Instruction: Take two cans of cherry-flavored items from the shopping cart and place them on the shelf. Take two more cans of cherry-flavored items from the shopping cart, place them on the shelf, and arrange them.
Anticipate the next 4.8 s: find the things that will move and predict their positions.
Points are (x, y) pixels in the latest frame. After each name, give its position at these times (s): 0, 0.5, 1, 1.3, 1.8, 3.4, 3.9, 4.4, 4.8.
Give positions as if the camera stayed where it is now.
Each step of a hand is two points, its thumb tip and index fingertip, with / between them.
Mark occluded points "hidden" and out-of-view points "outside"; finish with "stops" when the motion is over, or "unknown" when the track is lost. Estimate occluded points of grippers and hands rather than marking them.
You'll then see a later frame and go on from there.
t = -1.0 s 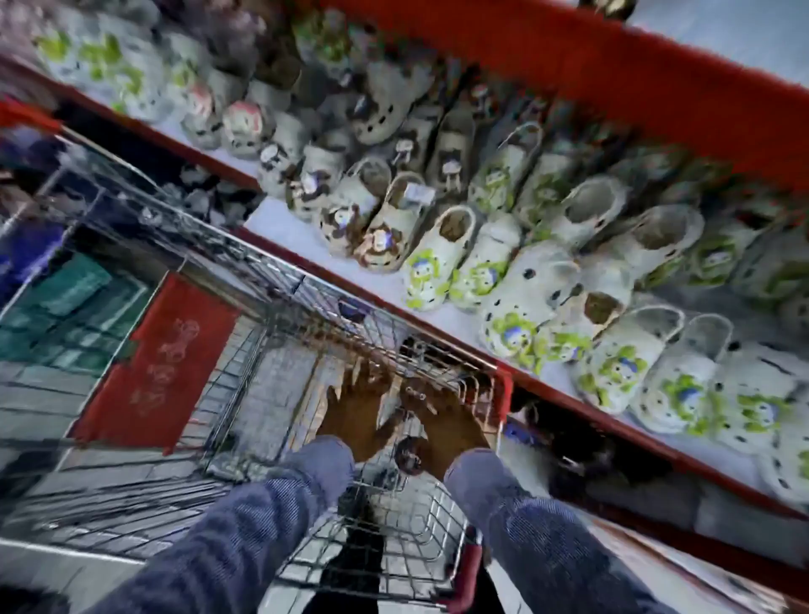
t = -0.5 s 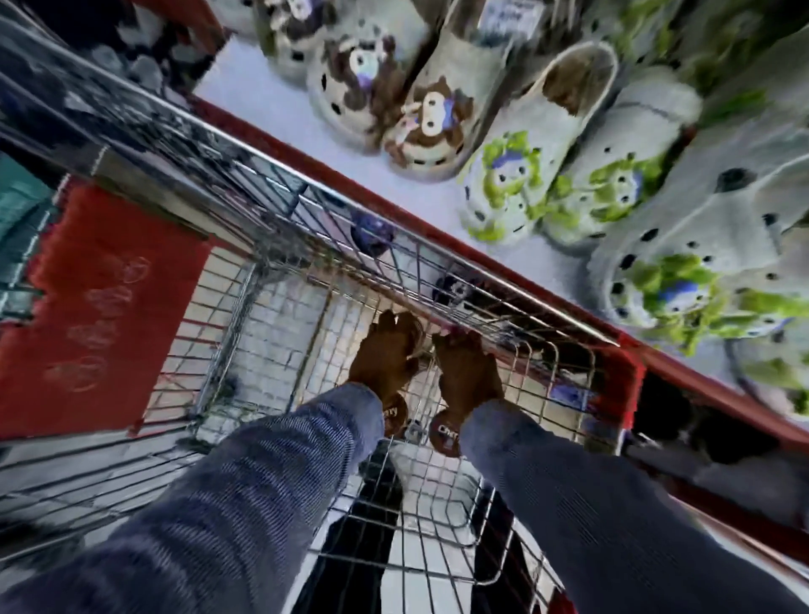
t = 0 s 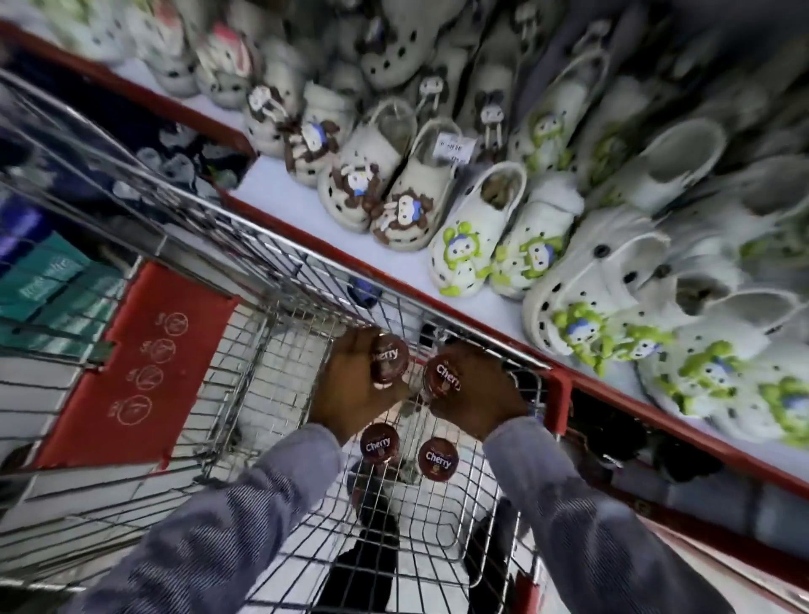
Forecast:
round Cherry polish tin: (388, 360) (616, 123) hidden outside outside hidden hidden outside outside
round Cherry polish tin: (444, 375) outside hidden outside outside hidden hidden outside outside
round Cherry polish tin: (378, 442) hidden hidden hidden hidden (388, 444) (380, 392) (646, 159) hidden
round Cherry polish tin: (437, 458) hidden hidden hidden hidden (433, 453) (440, 418) outside outside
left hand: (410, 390)/(391, 343) outside unknown

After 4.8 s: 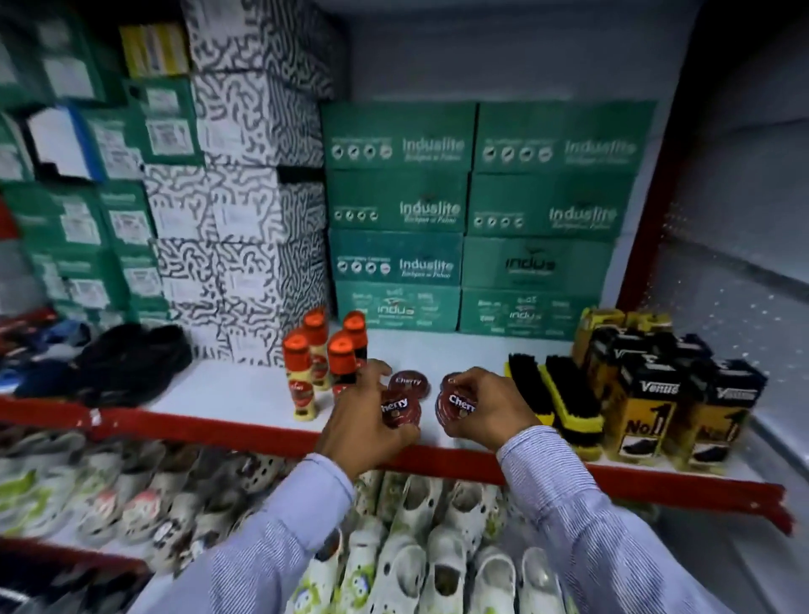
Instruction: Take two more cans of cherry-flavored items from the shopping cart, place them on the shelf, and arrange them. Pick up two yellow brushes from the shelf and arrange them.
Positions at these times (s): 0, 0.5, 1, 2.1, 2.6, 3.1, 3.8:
round Cherry polish tin: (398, 409) (410, 418) (412, 417) (413, 414) stops
left hand: (415, 432)/(394, 376) (421, 411)/(423, 386) (431, 381)/(412, 377) (428, 419)/(415, 396) (433, 416)/(424, 390) (432, 422)/(422, 397) (533, 412)/(545, 380)
right hand: (440, 435)/(451, 393) (448, 415)/(450, 396) (447, 380)/(452, 387) (439, 423)/(456, 400) (435, 423)/(456, 401) (432, 424)/(453, 403) (583, 420)/(565, 391)

